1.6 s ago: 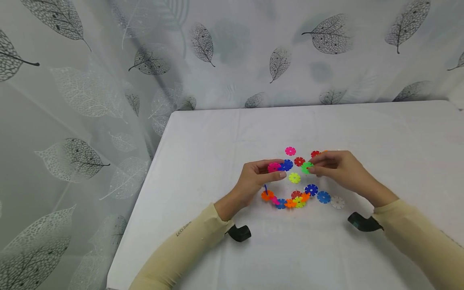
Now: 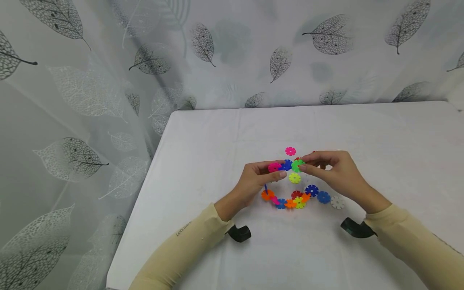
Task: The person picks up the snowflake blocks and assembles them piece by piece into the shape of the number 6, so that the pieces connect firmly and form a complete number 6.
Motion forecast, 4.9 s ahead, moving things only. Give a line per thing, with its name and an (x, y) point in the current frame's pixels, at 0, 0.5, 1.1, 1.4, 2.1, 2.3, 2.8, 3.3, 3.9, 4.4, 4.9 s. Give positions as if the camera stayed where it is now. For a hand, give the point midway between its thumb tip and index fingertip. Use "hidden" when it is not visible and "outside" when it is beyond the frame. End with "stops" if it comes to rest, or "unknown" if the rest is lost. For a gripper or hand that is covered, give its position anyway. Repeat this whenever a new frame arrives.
multicolored snowflake block chain: (276, 201) (276, 201) (273, 201) (273, 200) (271, 197) (271, 192) (273, 191) (275, 194) (273, 203) stops
green snowflake block: (297, 166) (295, 167) (291, 167) (290, 166) (285, 164) (281, 160) (278, 157) (283, 160) (285, 163) stops
red snowflake block: hidden hidden hidden hidden (310, 167) (310, 167) (310, 167) (311, 169) (302, 162) (294, 167) (296, 168)
left hand: (287, 168) (289, 169) (288, 168) (288, 167) (283, 166) (279, 162) (275, 159) (280, 162) (282, 164) stops
right hand: (303, 165) (301, 168) (299, 166) (300, 164) (317, 156) (318, 160) (316, 167) (316, 171) (307, 163) (299, 170) (300, 172)

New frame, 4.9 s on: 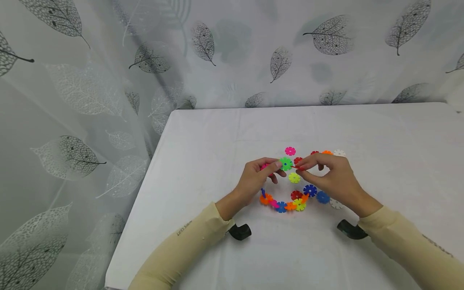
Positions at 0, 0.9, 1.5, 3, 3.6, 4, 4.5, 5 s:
green snowflake block: (286, 164) (288, 170) (281, 169) (267, 162) (269, 163) (270, 164) stops
red snowflake block: (297, 168) (297, 173) (291, 170) (277, 160) (280, 163) (281, 165) stops
light blue snowflake block: (323, 197) (323, 197) (323, 197) (323, 197) (324, 200) (317, 201) (299, 165) (294, 165)
left hand: (284, 164) (288, 167) (282, 165) (272, 154) (281, 163) stops
right hand: (300, 172) (302, 176) (300, 171) (325, 194) (325, 200) (321, 198) (304, 165) (301, 166)

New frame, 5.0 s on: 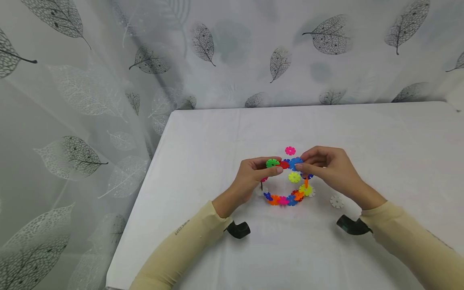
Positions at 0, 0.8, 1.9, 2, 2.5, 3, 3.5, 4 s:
green snowflake block: (273, 164) (274, 164) (268, 171) (266, 170) (263, 171) (263, 172) (263, 173) (269, 174)
red snowflake block: (283, 164) (285, 164) (277, 165) (275, 165) (270, 166) (271, 166) (271, 166) hidden
light blue snowflake block: (296, 164) (295, 164) (285, 162) (283, 161) (278, 160) (277, 161) (278, 162) (284, 164)
white snowflake block: (337, 201) (337, 201) (337, 201) (337, 201) (337, 201) (337, 201) (337, 201) (313, 178)
left hand: (284, 164) (285, 164) (280, 160) (279, 158) (274, 160) (276, 160) (276, 160) (282, 162)
right hand: (302, 164) (301, 165) (319, 146) (323, 144) (331, 150) (337, 182) (339, 205) (316, 180)

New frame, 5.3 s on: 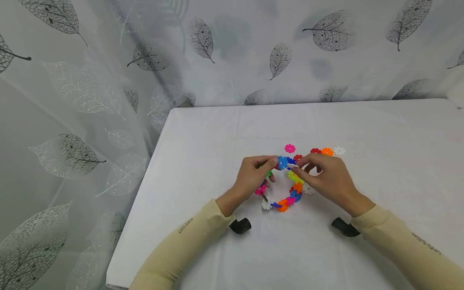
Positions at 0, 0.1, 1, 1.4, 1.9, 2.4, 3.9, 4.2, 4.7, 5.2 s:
multicolored snowflake block chain: (290, 201) (290, 201) (293, 202) (294, 202) (293, 203) (294, 206) (306, 207) stops
white snowflake block: (293, 166) (293, 166) (290, 168) (288, 169) (285, 168) (283, 166) (292, 167) (292, 166) (294, 167) (296, 166)
left hand: (281, 160) (282, 159) (284, 162) (281, 163) (278, 161) (281, 165) (290, 168) (290, 167) (292, 168) (289, 163)
right hand: (298, 171) (299, 171) (295, 172) (295, 162) (294, 167) (301, 172) (307, 168) stops

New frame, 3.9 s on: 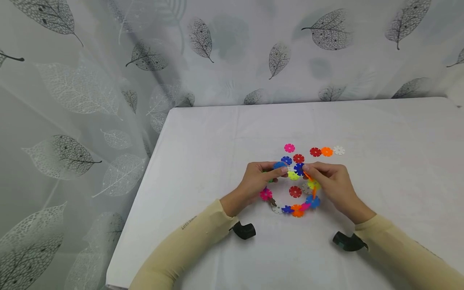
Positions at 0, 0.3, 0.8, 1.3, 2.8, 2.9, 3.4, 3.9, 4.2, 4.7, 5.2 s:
multicolored snowflake block chain: (304, 207) (304, 205) (304, 207) (304, 207) (285, 207) (285, 206) (286, 206) (288, 204) (288, 204) (291, 208) (292, 209)
green snowflake block: (270, 180) (270, 180) (271, 179) (272, 179) (264, 166) (263, 166) (264, 167) (262, 167) (261, 168) (267, 170) (271, 170)
light blue snowflake block: (280, 166) (280, 165) (282, 165) (285, 164) (282, 163) (281, 163) (281, 162) (278, 161) (278, 161) (284, 164) (291, 164)
white snowflake block: (291, 168) (291, 167) (293, 167) (295, 166) (292, 166) (291, 166) (291, 165) (288, 164) (287, 164) (294, 165) (300, 167)
white snowflake block: (307, 189) (307, 189) (307, 189) (307, 189) (307, 189) (307, 189) (307, 189) (307, 189) (309, 188) (313, 166) (307, 154)
left hand: (289, 169) (288, 168) (291, 168) (288, 164) (267, 171) (266, 171) (265, 172) (265, 174) (265, 174) (269, 177) (274, 176)
right hand: (306, 168) (305, 168) (306, 170) (307, 170) (318, 164) (320, 163) (313, 185) (310, 189) (311, 189) (318, 164) (312, 148)

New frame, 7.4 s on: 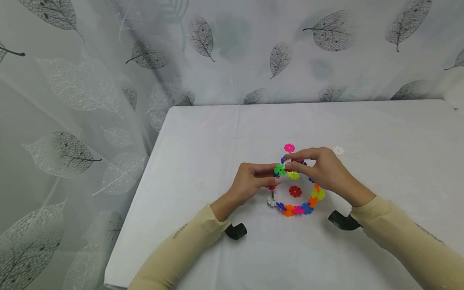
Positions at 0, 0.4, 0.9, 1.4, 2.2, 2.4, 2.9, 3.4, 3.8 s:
green snowflake block: (280, 170) (280, 171) (278, 177) (276, 181) (272, 178) stops
red snowflake block: hidden hidden (291, 176) (284, 175) (280, 171) (281, 171) stops
light blue snowflake block: hidden hidden (298, 175) (292, 171) (289, 168) (289, 168) (290, 169) stops
white snowflake block: (287, 164) (288, 164) (286, 170) (281, 169) (275, 169) (275, 168) (276, 169) stops
orange snowflake block: (327, 151) (327, 151) (327, 151) (327, 151) (327, 151) (327, 151) (327, 151) (327, 152) (318, 153)
right hand: (288, 163) (289, 163) (289, 166) (322, 132) (349, 128) (341, 137) (331, 152) (329, 154) (321, 150)

